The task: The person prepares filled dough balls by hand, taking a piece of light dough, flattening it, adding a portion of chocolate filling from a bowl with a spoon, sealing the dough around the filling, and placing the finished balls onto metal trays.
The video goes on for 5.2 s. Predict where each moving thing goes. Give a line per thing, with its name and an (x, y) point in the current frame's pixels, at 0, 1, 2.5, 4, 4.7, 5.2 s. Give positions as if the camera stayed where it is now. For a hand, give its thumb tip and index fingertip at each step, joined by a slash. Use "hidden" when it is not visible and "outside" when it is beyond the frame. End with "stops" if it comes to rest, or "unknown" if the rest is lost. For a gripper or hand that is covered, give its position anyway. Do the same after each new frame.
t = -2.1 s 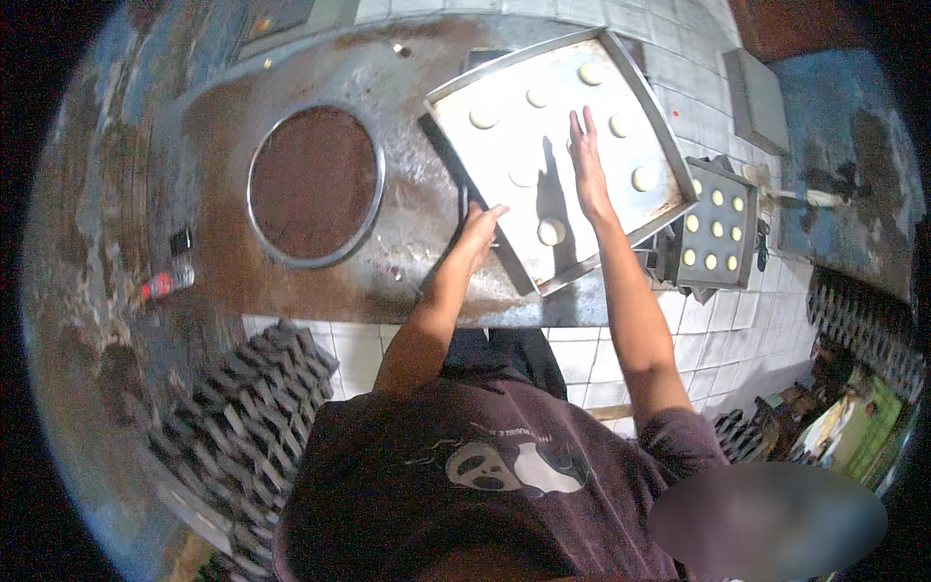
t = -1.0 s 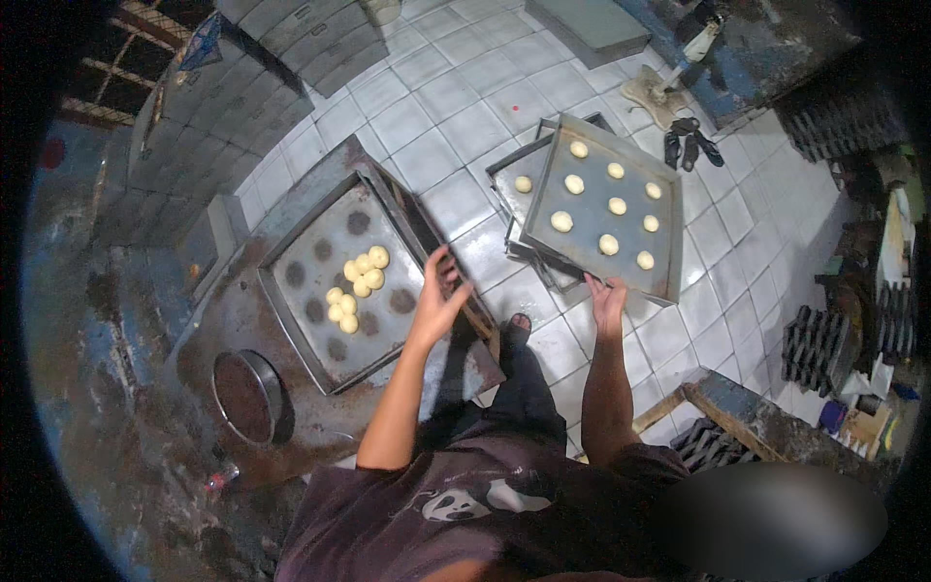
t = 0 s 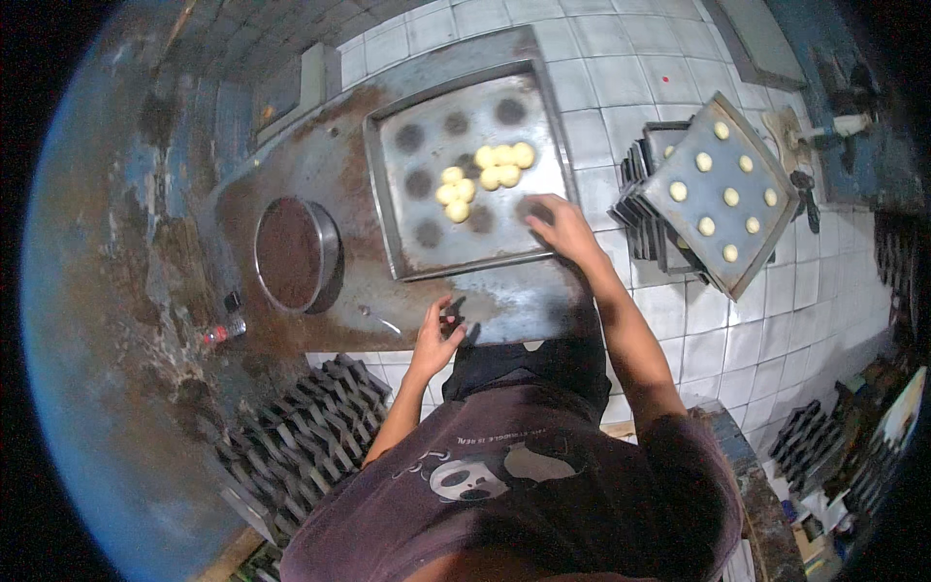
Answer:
pale dough ball: (457, 211) (361, 286) (289, 348) (285, 319) (264, 341) (228, 358)
left hand: (462, 327)/(447, 296) (306, 277)/(342, 286) (288, 349)/(285, 340) (285, 319)/(284, 313) (259, 356)/(267, 334) (212, 372)/(214, 352)
right hand: (535, 216)/(534, 200) (332, 310)/(337, 295) (379, 324)/(373, 312) (388, 306)/(389, 298) (255, 355)/(257, 334) (218, 362)/(224, 351)

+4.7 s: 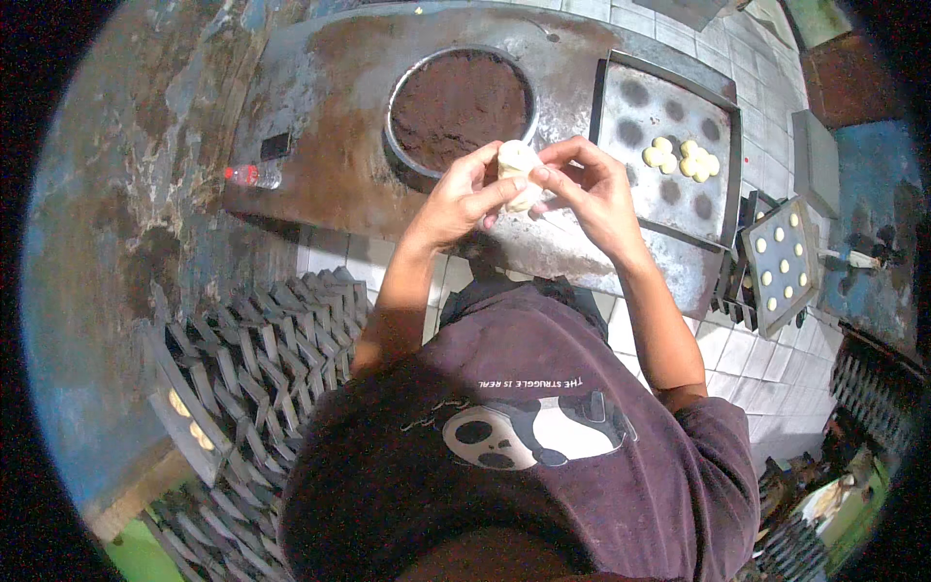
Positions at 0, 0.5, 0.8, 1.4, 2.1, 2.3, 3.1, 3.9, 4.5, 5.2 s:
pale dough ball: (518, 172) (447, 161) (425, 166) (620, 214) (628, 177) (626, 178) (619, 179) stops
pale dough ball: (668, 163) (668, 163) (668, 163) (668, 163) (668, 163) (668, 163) (671, 161) (611, 165) (483, 138) (409, 205)
left hand: (525, 185)/(529, 165) (424, 159)/(437, 132) (437, 160)/(439, 129) (651, 256)/(663, 151) (613, 197)/(590, 139) (549, 228)/(530, 178) (532, 250)/(501, 214) (596, 140)/(608, 158) (453, 95)/(471, 111) (425, 206)/(420, 193)
right hand: (531, 180)/(535, 155) (456, 149)/(458, 142) (444, 194)/(457, 146) (603, 218)/(598, 178) (628, 184)/(627, 167) (606, 198)/(605, 164) (636, 158)/(636, 143) (611, 178)/(612, 169) (487, 85)/(487, 99) (560, 230)/(558, 216)

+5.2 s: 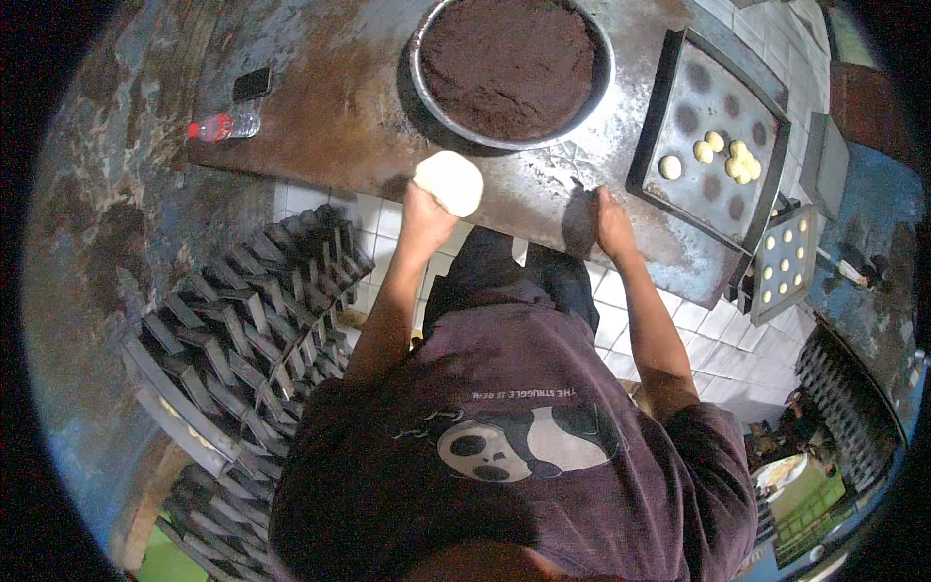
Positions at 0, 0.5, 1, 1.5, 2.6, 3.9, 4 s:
metal spoon: (586, 189) (547, 129) (529, 120) (478, 150) (576, 212) stops
pale dough ball: (449, 182) (410, 182) (416, 170) (443, 159) (524, 199) (627, 149) (636, 144)
left hand: (472, 186)/(464, 167) (443, 180)/(433, 177) (452, 179)/(435, 165) (470, 175)/(452, 152) (536, 236)/(537, 195) (619, 150)/(611, 107) (631, 150)/(618, 105)
right hand: (599, 206)/(597, 189) (565, 141)/(554, 126) (561, 139)/(543, 114) (519, 165)/(507, 146) (532, 238)/(529, 183) (648, 162)/(638, 130) (657, 162)/(642, 130)

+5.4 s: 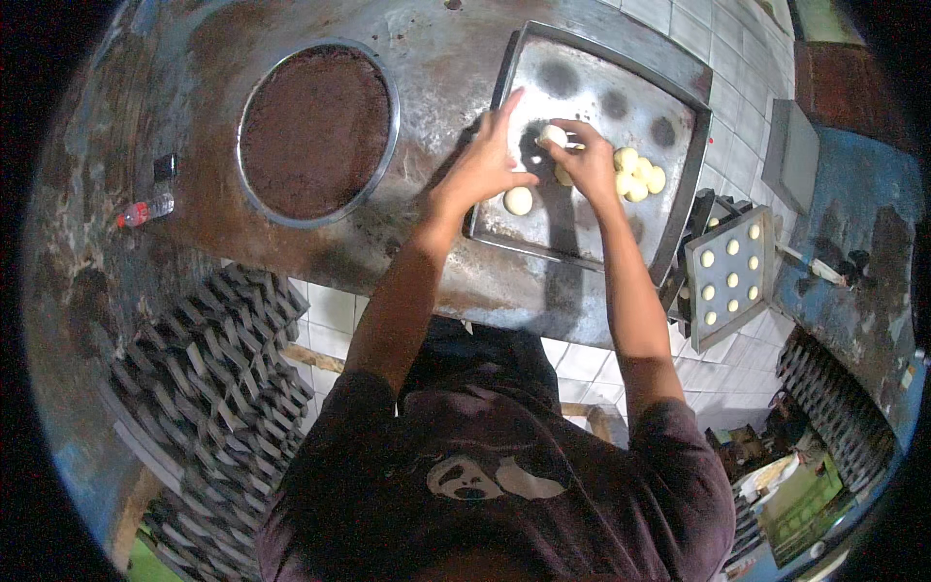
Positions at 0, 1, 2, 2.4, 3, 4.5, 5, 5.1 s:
metal spoon: (408, 269) (408, 269) (408, 269) (408, 269) (417, 251) (252, 252) hidden hidden
pale dough ball: (553, 138) (534, 137) stops
pale dough ball: hidden (561, 143) (351, 214) (262, 261) (307, 248) (245, 243) (272, 245) (264, 256)
left hand: (531, 179)/(521, 96) (406, 289)/(374, 242) (277, 163)/(329, 201) (176, 228)/(219, 234) (302, 272)/(289, 241) (251, 253)/(242, 234) (279, 270)/(278, 243) (280, 274)/(277, 244)
right hand: (546, 147)/(554, 126) (554, 138)/(549, 113) (322, 245)/(337, 218) (218, 225)/(241, 233) (425, 259)/(434, 252) (291, 275)/(267, 259) (306, 279)/(319, 235) (253, 306)/(254, 244)

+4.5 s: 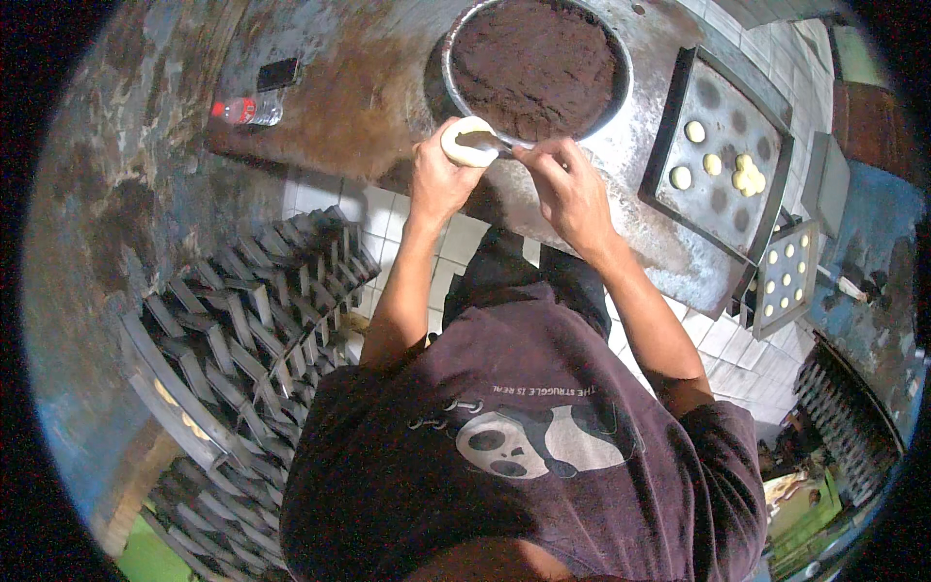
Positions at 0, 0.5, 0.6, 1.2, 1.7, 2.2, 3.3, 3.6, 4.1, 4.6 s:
metal spoon: (502, 147) hidden hidden hidden (582, 219) stops
pale dough ball: (470, 141) (507, 153) (519, 155) (533, 158) (552, 150) (596, 132) (762, 153) (727, 92) (706, 88) (706, 88)
left hand: (492, 150)/(481, 128) (527, 175)/(522, 150) (537, 178)/(533, 148) (539, 156)/(546, 150) (559, 155)/(558, 135) (590, 132)/(582, 99) (756, 161)/(763, 129) (722, 116)/(720, 59) (611, 212)/(583, 166) (617, 213)/(594, 169)
right hand: (541, 184)/(526, 158) (546, 194)/(562, 156) (522, 197)/(538, 133) (541, 195)/(551, 117) (575, 167)/(578, 117) (621, 137)/(610, 121) (765, 165)/(769, 142) (724, 98)/(724, 87) (713, 74)/(694, 70) (710, 115)/(709, 104)

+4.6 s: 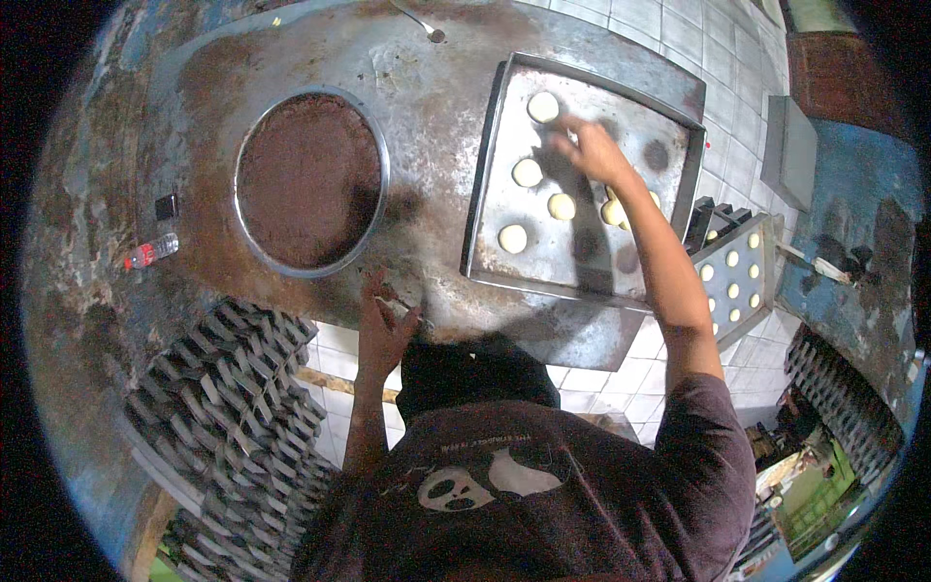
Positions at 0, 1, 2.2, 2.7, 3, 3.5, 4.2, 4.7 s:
metal spoon: (404, 308) (404, 308) (333, 240) (338, 237) (252, 295) (302, 294) (400, 316) (400, 316)
pale dough ball: (561, 207) (293, 296) (244, 304) (249, 302) (254, 293) (255, 285) (271, 337) (270, 339)
left hand: (416, 310)/(383, 269) (210, 280)/(263, 292) (259, 306)/(256, 295) (265, 313)/(259, 297) (265, 311)/(254, 289) (266, 302)/(263, 286) (275, 372)/(275, 336) (248, 343)/(266, 318)
right hand: (560, 142)/(564, 124) (252, 290)/(272, 289) (346, 260)/(333, 241) (349, 247)/(341, 232) (270, 304)/(258, 295) (324, 316)/(311, 304) (257, 369)/(260, 339) (248, 385)/(237, 351)

